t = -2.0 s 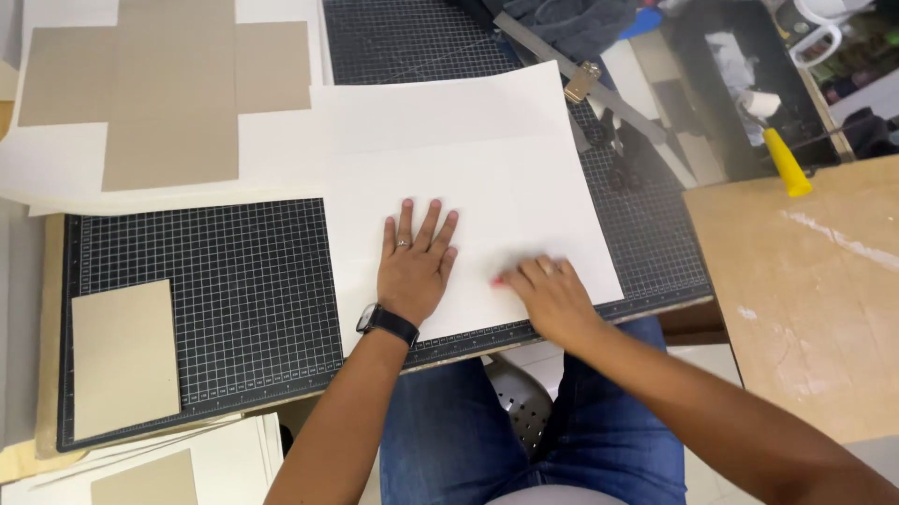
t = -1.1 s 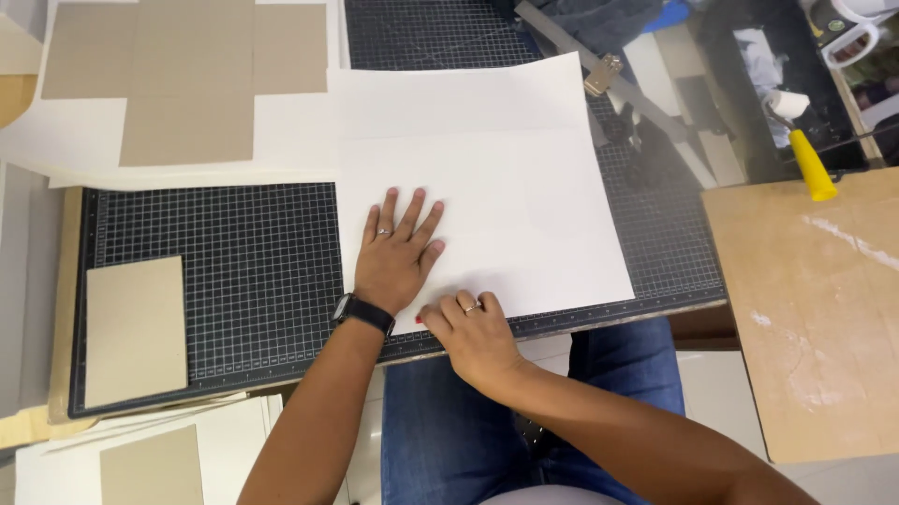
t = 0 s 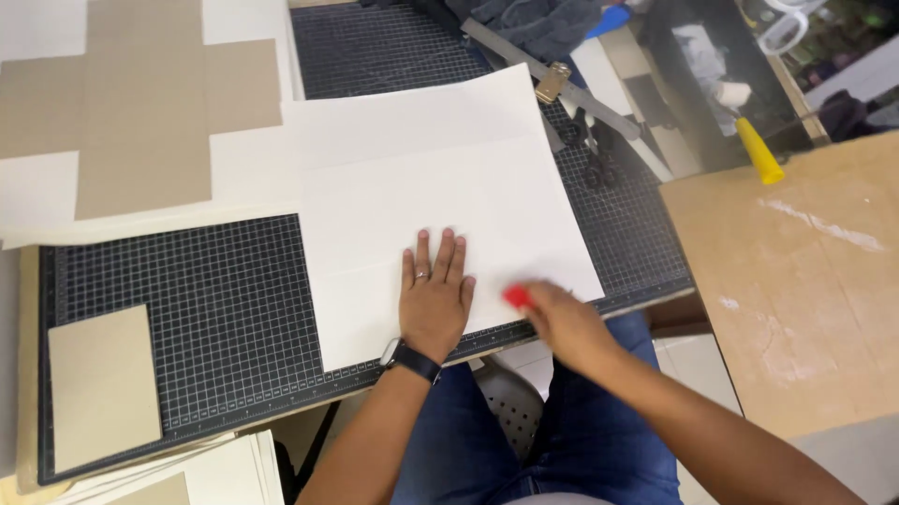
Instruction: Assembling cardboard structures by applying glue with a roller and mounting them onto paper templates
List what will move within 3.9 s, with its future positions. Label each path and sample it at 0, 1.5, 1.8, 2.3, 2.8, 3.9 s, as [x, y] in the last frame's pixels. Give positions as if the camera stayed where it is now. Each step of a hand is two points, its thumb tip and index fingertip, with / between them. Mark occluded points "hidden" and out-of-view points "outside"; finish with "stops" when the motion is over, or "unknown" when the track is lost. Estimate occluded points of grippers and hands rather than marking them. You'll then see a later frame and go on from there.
red plastic squeegee: [521, 296] [477, 245] [499, 265] [448, 94] [471, 106] [451, 121]
left hand: [472, 277]/[462, 238] [454, 244]/[446, 207] [448, 211]/[439, 179] [439, 179]/[427, 149] [449, 139]/[434, 111] [460, 169]/[438, 132]
right hand: [526, 304]/[523, 287] [495, 257]/[488, 254] [510, 282]/[508, 278] [459, 104]/[459, 95] [465, 101]/[482, 108] [459, 114]/[463, 112]

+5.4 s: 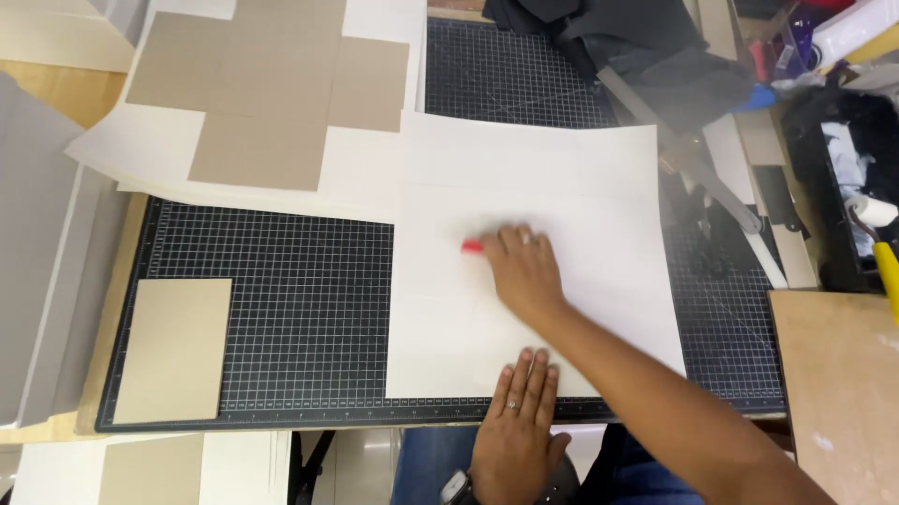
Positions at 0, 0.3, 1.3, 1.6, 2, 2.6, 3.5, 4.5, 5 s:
large white paper sheet: [531, 258] [531, 258] [545, 259] [474, 310] [498, 276] stops
red plastic squeegee: [478, 247] [480, 292] [604, 394] [601, 358] [613, 280] [603, 356] [569, 353] [549, 340] [549, 339]
left hand: [569, 434]/[555, 365] [557, 461]/[546, 394] [420, 261]/[400, 243] [392, 402]/[385, 405] [497, 452]/[489, 457] [565, 420]/[564, 377] [564, 422]/[564, 377] [526, 365]/[522, 322] [526, 364]/[522, 320]
right hand: [512, 268]/[479, 254] [509, 302]/[489, 287] [606, 408]/[608, 398] [604, 368]/[600, 339] [624, 296]/[628, 283] [616, 367]/[614, 362] [588, 365]/[580, 356] [567, 355]/[559, 348] [562, 351]/[558, 348]

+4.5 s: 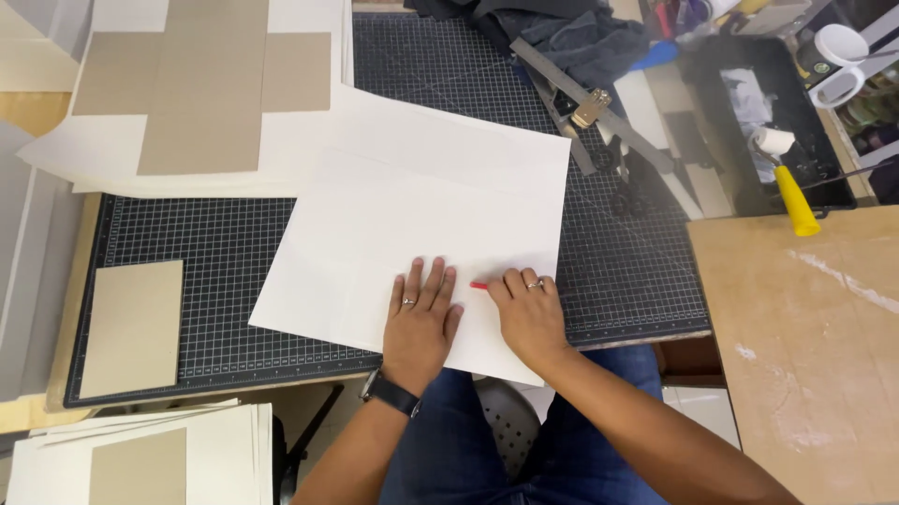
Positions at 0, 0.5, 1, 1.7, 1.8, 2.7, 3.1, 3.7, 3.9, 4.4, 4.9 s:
large white paper sheet: [427, 229] [427, 229] [427, 229] [427, 229] [427, 229] [463, 311] [428, 295] [426, 268] stops
red plastic squeegee: [485, 286] [483, 284] [407, 210] [376, 227] [371, 251] [524, 292] [463, 364] [544, 307] [568, 288] [515, 190] [508, 200]
left hand: [462, 308]/[454, 269] [461, 306]/[454, 268] [398, 336]/[379, 297] [391, 335]/[373, 296] [395, 339]/[374, 298] [380, 400]/[350, 370] [303, 264]/[303, 213] [472, 237]/[449, 201] [476, 245]/[456, 208] [504, 250]/[486, 211] [490, 239]/[468, 203]
right hand: [502, 296]/[496, 293] [495, 293]/[494, 292] [430, 219]/[419, 207] [396, 232]/[379, 219] [398, 247]/[372, 237] [529, 301]/[539, 272] [476, 378]/[473, 354] [555, 321]/[562, 310] [575, 307]/[572, 297] [525, 200]/[524, 194] [513, 204]/[517, 201]

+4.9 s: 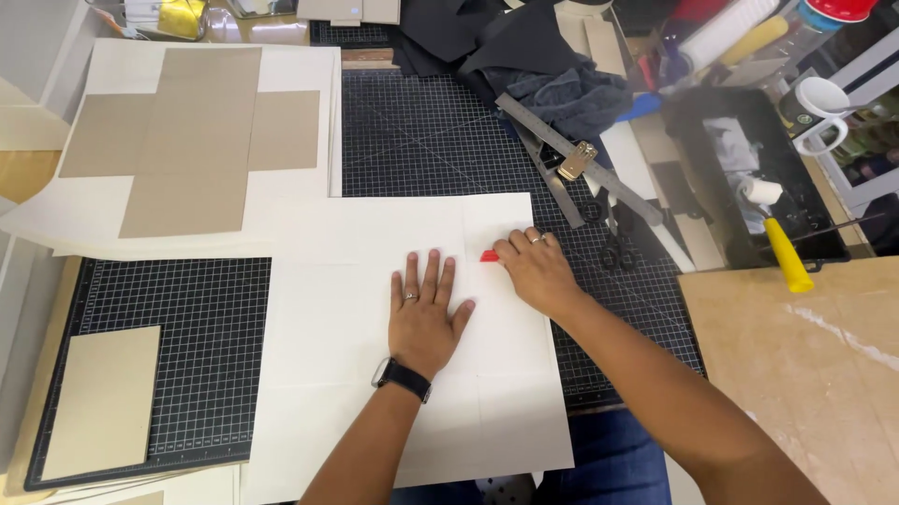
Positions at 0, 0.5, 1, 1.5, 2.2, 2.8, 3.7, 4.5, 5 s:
red plastic squeegee: [493, 257] [480, 258] [498, 325] [479, 301] [472, 263] [486, 359] [479, 354] [470, 357] [473, 320]
left hand: [472, 303]/[451, 264] [472, 303]/[451, 264] [465, 300]/[451, 264] [464, 303]/[449, 266] [451, 305]/[449, 270] [452, 305]/[451, 270] [452, 309]/[449, 274] [452, 313]/[448, 279] [442, 318]/[441, 283]
right hand: [498, 261]/[502, 257] [487, 261]/[490, 259] [507, 333]/[507, 327] [496, 302]/[492, 297] [485, 274]/[481, 268] [501, 357]/[494, 349] [496, 363]/[490, 358] [489, 370]/[485, 354] [487, 327]/[484, 317]

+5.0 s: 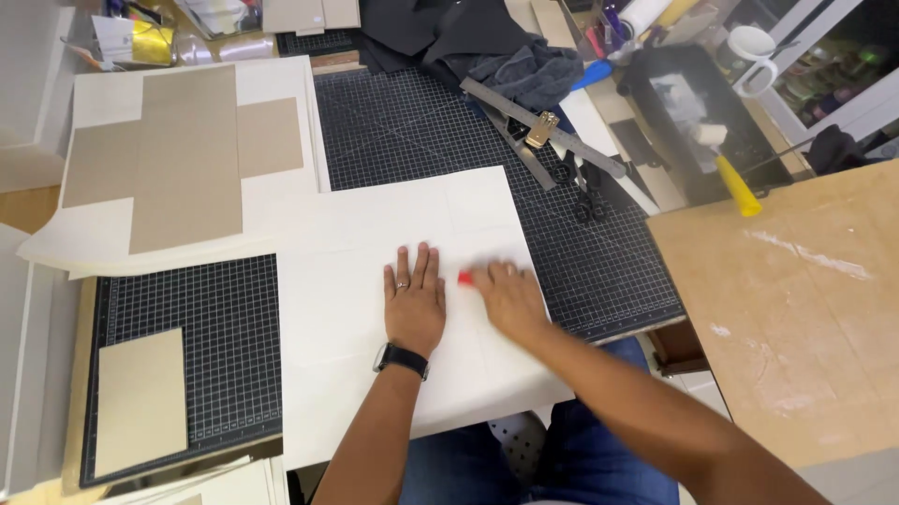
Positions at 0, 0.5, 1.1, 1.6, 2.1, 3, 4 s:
large white paper sheet: [410, 307] [410, 307] [410, 307] [410, 307] [410, 307] [410, 307] [431, 291]
red plastic squeegee: [469, 278] [462, 242] [517, 272] [535, 328] [552, 309] [497, 237] [584, 258]
left hand: [441, 278]/[435, 248] [426, 280]/[417, 250] [483, 293]/[475, 259] [492, 288]/[478, 253] [500, 276]/[486, 243] [458, 316]/[447, 278] [317, 278]/[306, 272]
right hand: [483, 282]/[479, 274] [476, 252]/[468, 248] [531, 273]/[521, 270] [545, 327]/[539, 323] [542, 301]/[560, 310] [507, 249]/[510, 242] [582, 264]/[596, 244]

